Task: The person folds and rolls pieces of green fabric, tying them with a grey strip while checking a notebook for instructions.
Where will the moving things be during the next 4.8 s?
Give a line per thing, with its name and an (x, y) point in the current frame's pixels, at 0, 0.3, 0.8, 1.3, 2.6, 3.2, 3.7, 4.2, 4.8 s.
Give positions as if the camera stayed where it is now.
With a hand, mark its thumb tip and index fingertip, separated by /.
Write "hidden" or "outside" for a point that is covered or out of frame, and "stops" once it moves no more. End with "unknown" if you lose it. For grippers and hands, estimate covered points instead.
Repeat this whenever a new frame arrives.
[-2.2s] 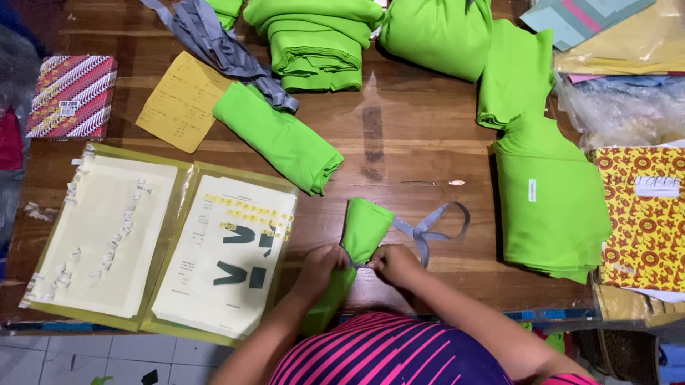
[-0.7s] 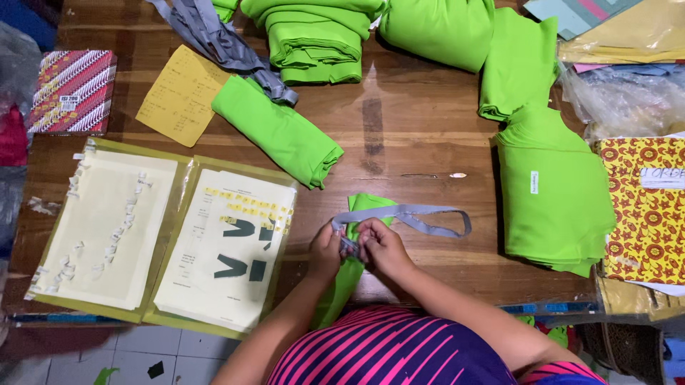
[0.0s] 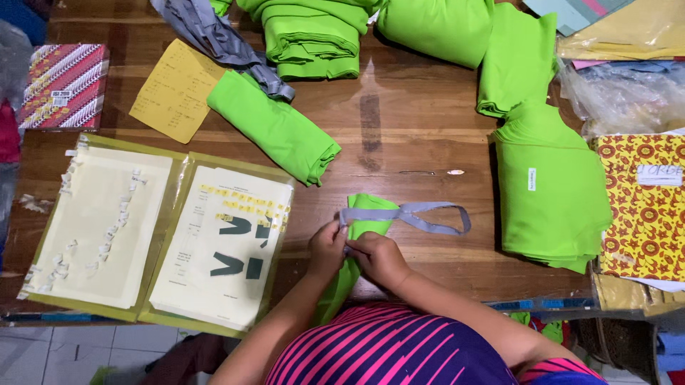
rolled green fabric bundle: (351, 255) (358, 241) (359, 241) (360, 245) (388, 208) (462, 135) outside outside (504, 62)
grey fabric strip: (385, 216) (389, 214) (397, 222) (397, 226) (392, 201) (467, 123) outside outside (515, 56)
left hand: (346, 226)/(350, 223) (350, 256)/(346, 216) (356, 254)/(363, 246) (351, 267)/(357, 254) (383, 231)/(359, 205) (355, 227)/(343, 205) (357, 231)/(343, 209) unknown
right hand: (350, 251)/(347, 246) (357, 253)/(352, 251) (361, 254)/(363, 259) (360, 258)/(363, 257) (383, 256)/(399, 217) (455, 177)/(474, 155) outside (552, 18)/outside (489, 92)/(504, 75)

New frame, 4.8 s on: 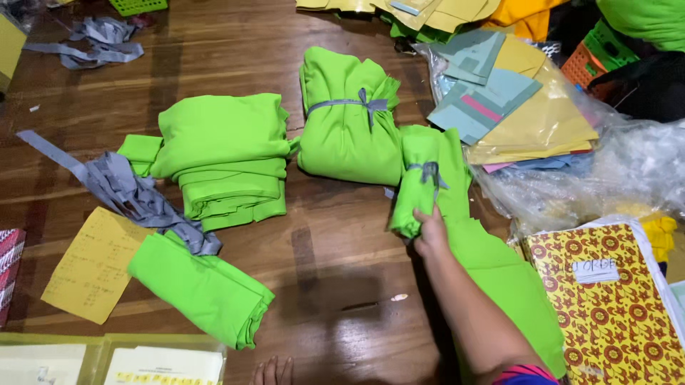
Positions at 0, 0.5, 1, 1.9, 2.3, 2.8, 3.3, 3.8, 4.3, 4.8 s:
rolled green fabric bundle: (418, 182) (425, 151) (533, 252) (522, 310) (518, 299) (521, 322) stops
grey fabric strip: (428, 172) (430, 138) (551, 235) (532, 295) (509, 297) (523, 307) stops
stack of green fabric pieces: (201, 289) (201, 289) (201, 289) (201, 289) (201, 289) (266, 303) (357, 355) (333, 361) (337, 351) (356, 349)
left hand: (289, 360)/(291, 351) (292, 371)/(281, 353) (311, 377)/(294, 347) (495, 343)/(453, 292) (338, 312)/(311, 290) (301, 353)/(301, 327) (302, 371)/(308, 351) outside/(312, 378) (306, 365)/(301, 350) (323, 362)/(317, 345)
right hand: (415, 205)/(426, 186) (418, 175)/(422, 158) (572, 316)/(567, 278) (551, 353)/(557, 337) (502, 324)/(510, 289) (370, 348)/(369, 329) outside/(334, 354) (368, 380)/(384, 348) outside/(376, 357) (355, 379)/(351, 378)

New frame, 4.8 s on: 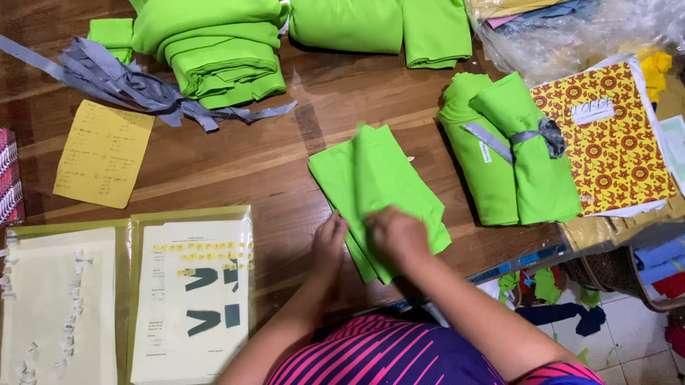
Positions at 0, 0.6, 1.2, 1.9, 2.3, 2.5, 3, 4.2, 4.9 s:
stack of green fabric pieces: (377, 201) (338, 221) (362, 215) (359, 214) (358, 215) (361, 215) (378, 209) (360, 213) (353, 215)
curved green fabric piece: hidden hidden hidden hidden (350, 212) (355, 217) (312, 200) (299, 125) (299, 125)
left hand: (345, 224)/(336, 216) (278, 248)/(260, 230) (321, 239)/(314, 224) (292, 244)/(290, 238) (276, 248)/(277, 244) (283, 232)/(287, 229) (282, 188)/(301, 176) (333, 233)/(309, 204) (417, 249)/(414, 236)
right hand: (378, 226)/(373, 227) (400, 219)/(421, 191) (387, 219)/(393, 212) (419, 220)/(431, 204) (444, 192)/(441, 189) (431, 196)/(435, 188) (322, 286)/(331, 220) (413, 169)/(412, 168) (427, 236)/(428, 230)

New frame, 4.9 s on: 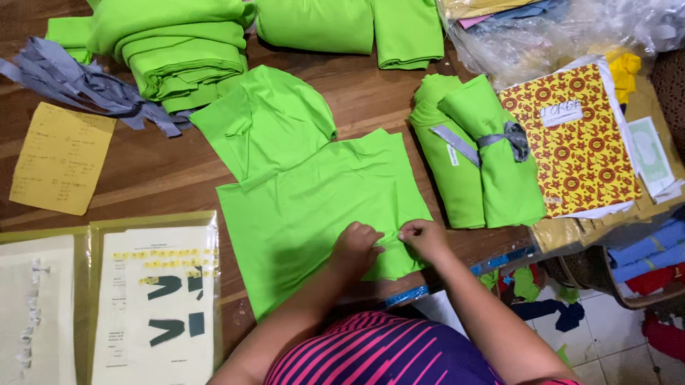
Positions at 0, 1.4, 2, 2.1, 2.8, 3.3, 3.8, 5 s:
stack of green fabric pieces: (323, 216) (333, 220) (321, 223) (314, 225) (282, 228) (318, 218) (327, 222) (283, 220)
small yellow sticker: hidden hidden hidden hidden hidden (174, 275) (313, 222) hidden
left hand: (386, 250)/(384, 237) (300, 290)/(292, 259) (290, 292)/(277, 265) (287, 289)/(274, 269) (261, 292)/(261, 286) (287, 279)/(286, 269) (289, 290)/(275, 270) (268, 292)/(263, 278)
right hand: (400, 236)/(401, 230) (339, 200)/(333, 187) (294, 225)/(282, 211) (286, 230)/(281, 223) (169, 276)/(171, 271) (183, 276)/(177, 274) (315, 221)/(316, 220) (160, 279)/(149, 274)

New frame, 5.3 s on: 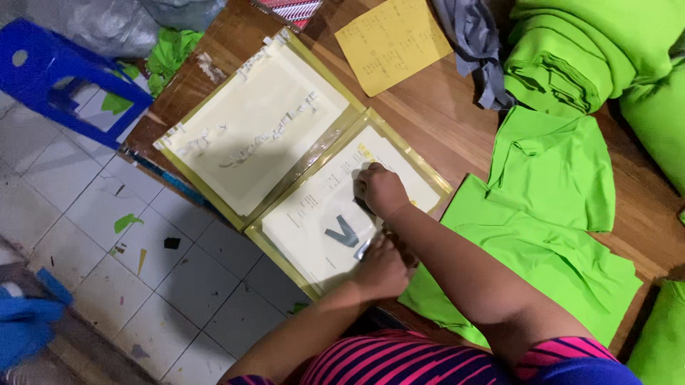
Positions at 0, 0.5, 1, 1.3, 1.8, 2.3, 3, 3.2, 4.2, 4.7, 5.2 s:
stack of green fabric pieces: (530, 262) (530, 262) (535, 284) (554, 295) (578, 306) (563, 300) (548, 293) (542, 288) (552, 294) (538, 289) (538, 288)
left hand: (418, 269)/(406, 264) (410, 277)/(419, 265) (462, 328)/(495, 324) (499, 357)/(513, 353) (481, 312)/(484, 264) (470, 315)/(477, 305) (464, 264)/(455, 233) (507, 323)/(517, 316) (522, 280)/(515, 277) (516, 282)/(507, 279) (560, 336)/(546, 321)
right hand: (362, 189)/(360, 183) (421, 229)/(421, 225) (549, 344)/(576, 342) (544, 340)/(578, 338) (549, 357)/(574, 337) (562, 373)/(601, 372) (553, 356)/(594, 357) (542, 339)/(577, 337) (550, 337)/(563, 328) (539, 314)/(542, 312) (582, 299)/(564, 301)

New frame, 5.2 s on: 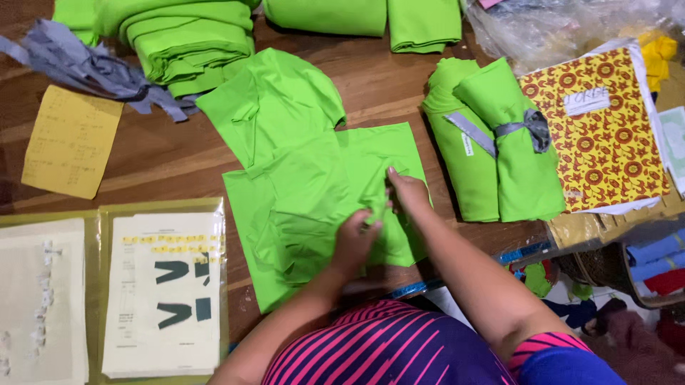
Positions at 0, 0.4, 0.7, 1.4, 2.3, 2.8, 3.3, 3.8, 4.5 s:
stack of green fabric pieces: (326, 209) (333, 211) (336, 209) (338, 207) (341, 215) (344, 213) (347, 208) (337, 214) (338, 256)
left hand: (379, 221)/(372, 215) (361, 236)/(356, 220) (288, 225)/(275, 220) (341, 179)/(331, 162) (260, 194)/(248, 177) (277, 218)/(274, 208) (303, 269)/(300, 263) (261, 261)/(260, 231) (220, 303)/(212, 304)
right hand: (390, 171)/(390, 182) (404, 152)/(407, 142) (316, 231)/(304, 207) (402, 225)/(404, 212) (338, 164)/(336, 154) (355, 165)/(349, 163) (358, 168)/(354, 169) (355, 165)/(352, 164) (428, 279)/(445, 275)

